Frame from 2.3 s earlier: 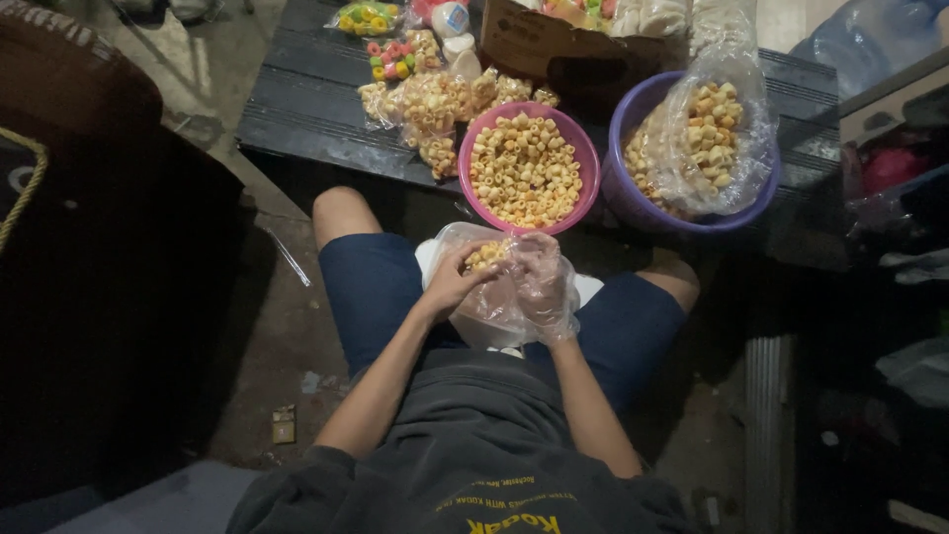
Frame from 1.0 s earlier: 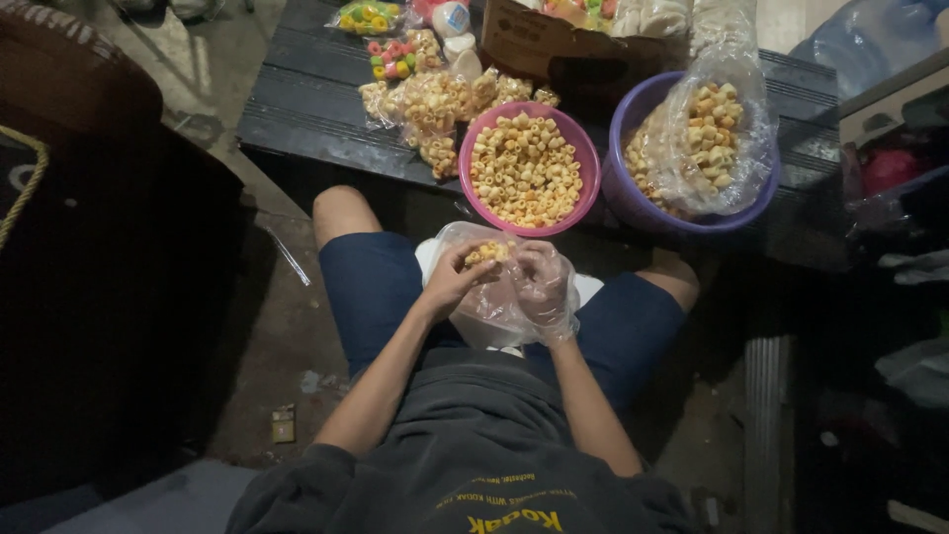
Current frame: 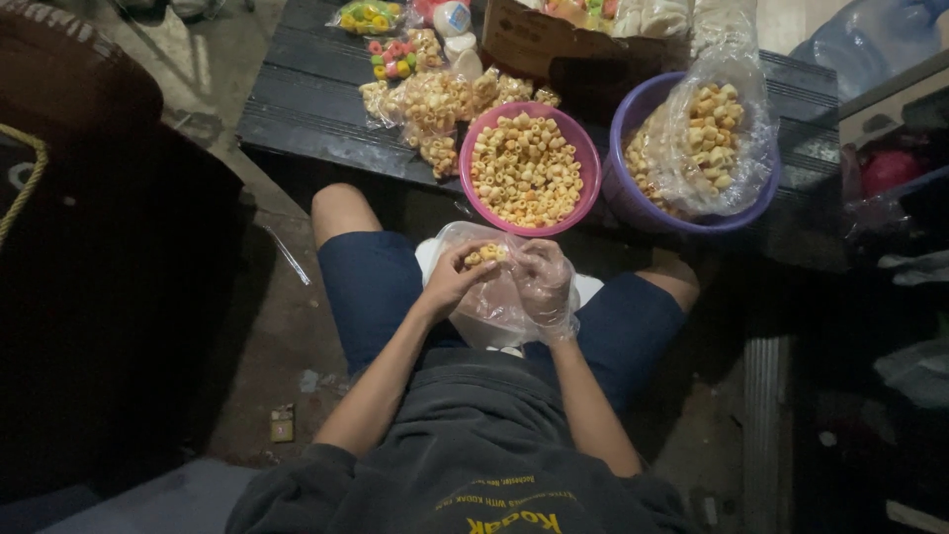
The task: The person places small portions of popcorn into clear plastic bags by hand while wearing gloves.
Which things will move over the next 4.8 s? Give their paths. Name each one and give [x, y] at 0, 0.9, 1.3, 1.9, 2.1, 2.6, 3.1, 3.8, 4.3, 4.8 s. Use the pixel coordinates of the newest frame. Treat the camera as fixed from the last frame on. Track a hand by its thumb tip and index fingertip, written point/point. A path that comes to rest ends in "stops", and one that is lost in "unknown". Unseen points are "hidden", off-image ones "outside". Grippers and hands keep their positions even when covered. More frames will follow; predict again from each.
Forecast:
small clear popcorn bag: [488, 257] [489, 259] [488, 270] [493, 268] [495, 266] [500, 272] [499, 271] [529, 111] [508, 85] [508, 85]
left hand: [501, 266]/[496, 241] [499, 272]/[491, 251] [494, 263]/[491, 247] [483, 248]/[487, 245] [485, 248]/[489, 247] [495, 259]/[497, 254] [490, 254]/[497, 253] [497, 264]/[508, 258] [502, 303]/[509, 277] [504, 271]/[502, 264]
right hand: [503, 260]/[513, 258] [506, 257]/[512, 257] [503, 260]/[515, 249] [510, 253]/[511, 254] [515, 252]/[513, 254] [511, 254]/[512, 257] [514, 253]/[514, 255] [574, 178]/[561, 181] [517, 257]/[522, 251] [506, 266]/[512, 262]

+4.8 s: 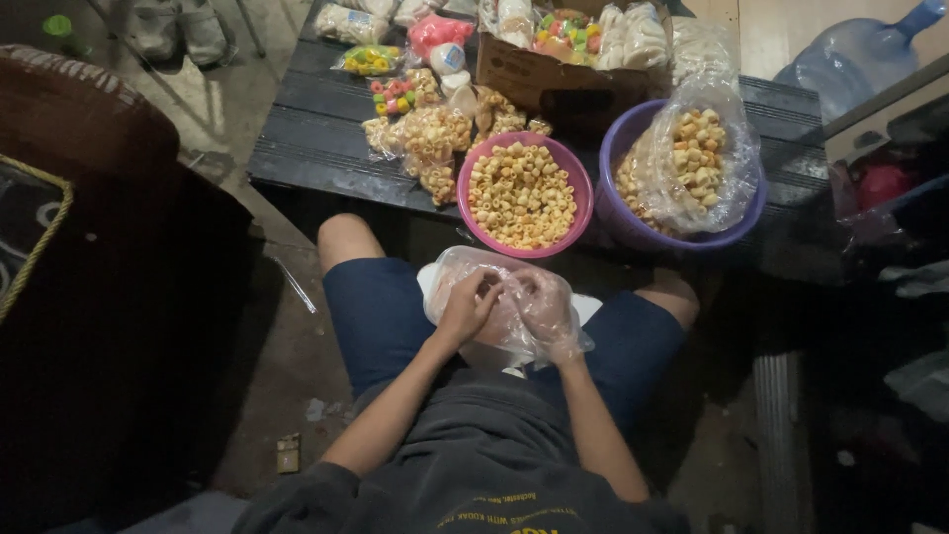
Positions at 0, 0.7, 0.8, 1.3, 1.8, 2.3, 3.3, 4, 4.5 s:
left hand: [503, 289]/[501, 282] [482, 268]/[482, 267] [478, 266]/[479, 266] [487, 272]/[497, 265] [504, 284]/[504, 276] [504, 288]/[501, 280] [499, 285]/[494, 278] [516, 323]/[522, 270] [509, 311]/[514, 264]
right hand: [504, 283]/[509, 280] [529, 281]/[524, 292] [528, 278]/[520, 290] [538, 275]/[538, 274] [503, 290]/[513, 274] [506, 291]/[506, 284] [506, 288]/[508, 284] [511, 292]/[517, 285] [507, 298]/[505, 293]

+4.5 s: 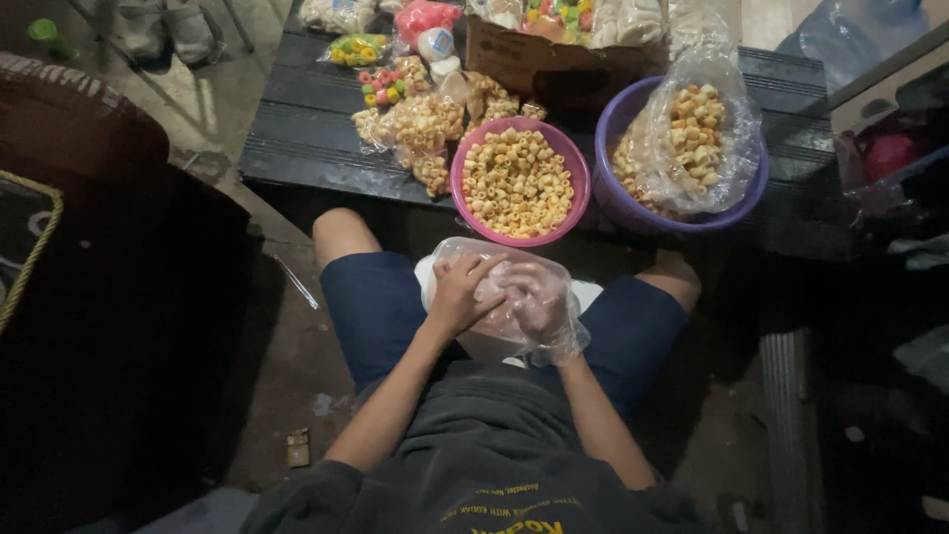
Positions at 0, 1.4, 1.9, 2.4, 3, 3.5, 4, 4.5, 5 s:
small clear popcorn bag: [497, 282] [471, 249] [510, 232] [522, 230] [526, 233] [531, 232] [538, 232] [534, 240] [506, 241]
left hand: [507, 301]/[510, 254] [458, 223]/[479, 213] [526, 215]/[524, 204] [547, 239]/[520, 200] [554, 240]/[524, 210] [542, 230]/[524, 214] [529, 222]/[540, 222] [517, 218]/[523, 227] [469, 210]/[513, 210]
right hand: [502, 289]/[500, 283] [524, 185]/[528, 167] [536, 172]/[539, 155] [533, 202]/[536, 179] [533, 219]/[536, 200] [541, 215]/[536, 202] [555, 221]/[563, 214] [552, 225]/[557, 217] [539, 202]/[545, 189]

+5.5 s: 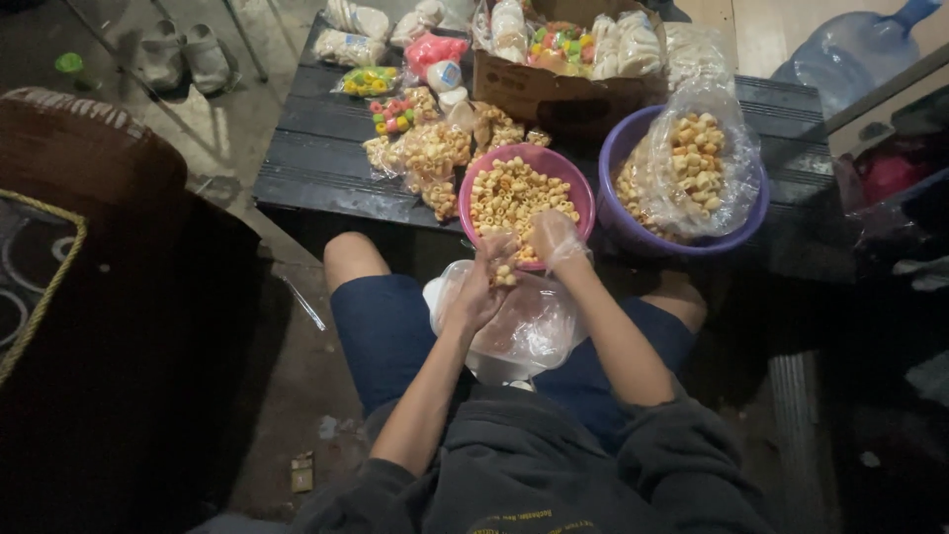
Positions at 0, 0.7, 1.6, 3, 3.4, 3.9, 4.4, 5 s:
small clear popcorn bag: [503, 263] [513, 252] [515, 251] [496, 261] [510, 255] [513, 255] [508, 259] [524, 268]
left hand: [481, 241]/[508, 242] [536, 262]/[513, 234] [532, 259]/[511, 233] [475, 238]/[498, 239] [538, 263]/[510, 229] [539, 266]/[512, 235] [537, 263]/[510, 232] [522, 259]/[528, 258]
right hand: [536, 234]/[541, 232] [539, 258]/[533, 230] [535, 246]/[521, 222] [527, 243]/[536, 239] [543, 241]/[537, 232] [547, 249]/[532, 239] [528, 257]/[523, 245] [533, 264]/[530, 254]

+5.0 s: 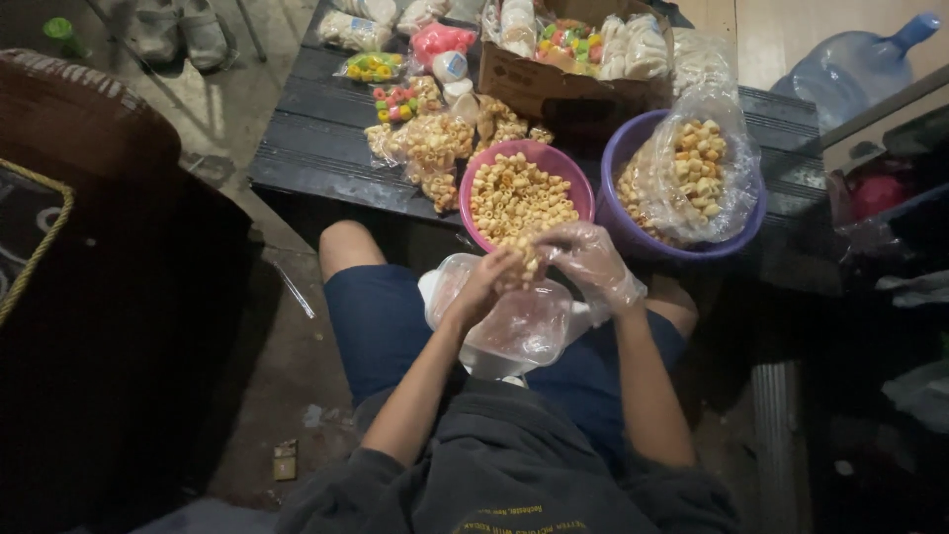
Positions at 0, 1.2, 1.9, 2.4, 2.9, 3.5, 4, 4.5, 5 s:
small clear popcorn bag: [523, 263] [493, 252] [506, 252] [507, 252] [515, 266] [495, 257] [496, 257] [496, 258] [505, 248]
left hand: [521, 254]/[527, 254] [475, 230]/[494, 231] [533, 258]/[509, 225] [530, 261]/[510, 223] [503, 242]/[523, 243] [471, 230]/[503, 235] [472, 232]/[502, 236] [476, 232]/[504, 235] [522, 256]/[502, 223]
right hand: [534, 258]/[532, 248] [525, 235]/[522, 230] [533, 230]/[524, 220] [517, 253]/[516, 220] [524, 250]/[517, 224] [516, 255]/[523, 240] [521, 241]/[525, 239] [509, 247]/[514, 247] [534, 208]/[538, 197]

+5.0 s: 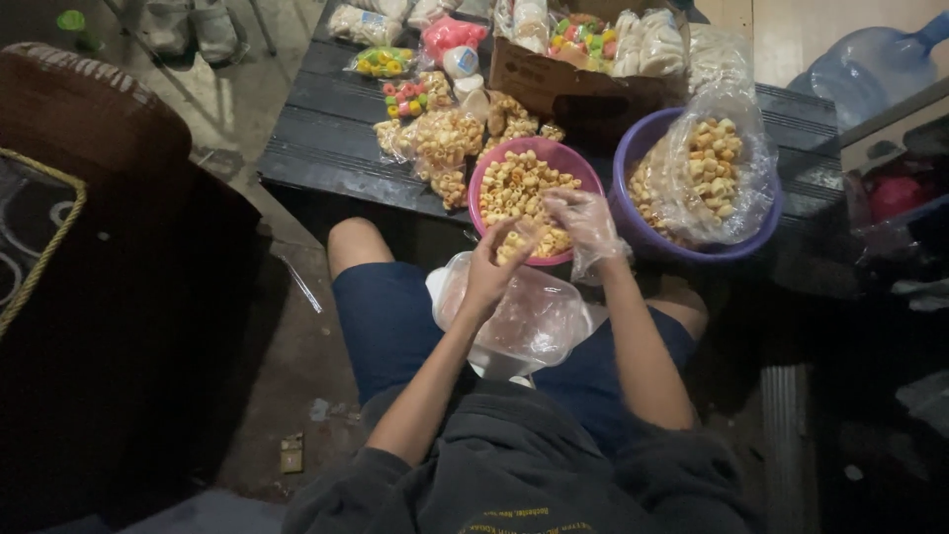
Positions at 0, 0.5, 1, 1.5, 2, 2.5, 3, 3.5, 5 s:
small clear popcorn bag: [513, 245] [519, 246] [518, 245] [519, 245] [515, 248] [520, 246] [516, 269] [514, 292] [521, 298]
left hand: [530, 252]/[510, 219] [541, 255]/[518, 221] [537, 251]/[517, 225] [539, 252]/[517, 226] [534, 254]/[515, 224] [534, 245]/[530, 232] [526, 269]/[526, 260] [516, 282]/[517, 278] [518, 284]/[516, 282]
right hand: [543, 204]/[547, 192] [538, 218]/[538, 206] [536, 232]/[527, 215] [542, 229]/[528, 213] [525, 249]/[529, 238] [525, 238]/[529, 228] [525, 267]/[527, 253] [529, 290]/[537, 283] [538, 289]/[539, 289]

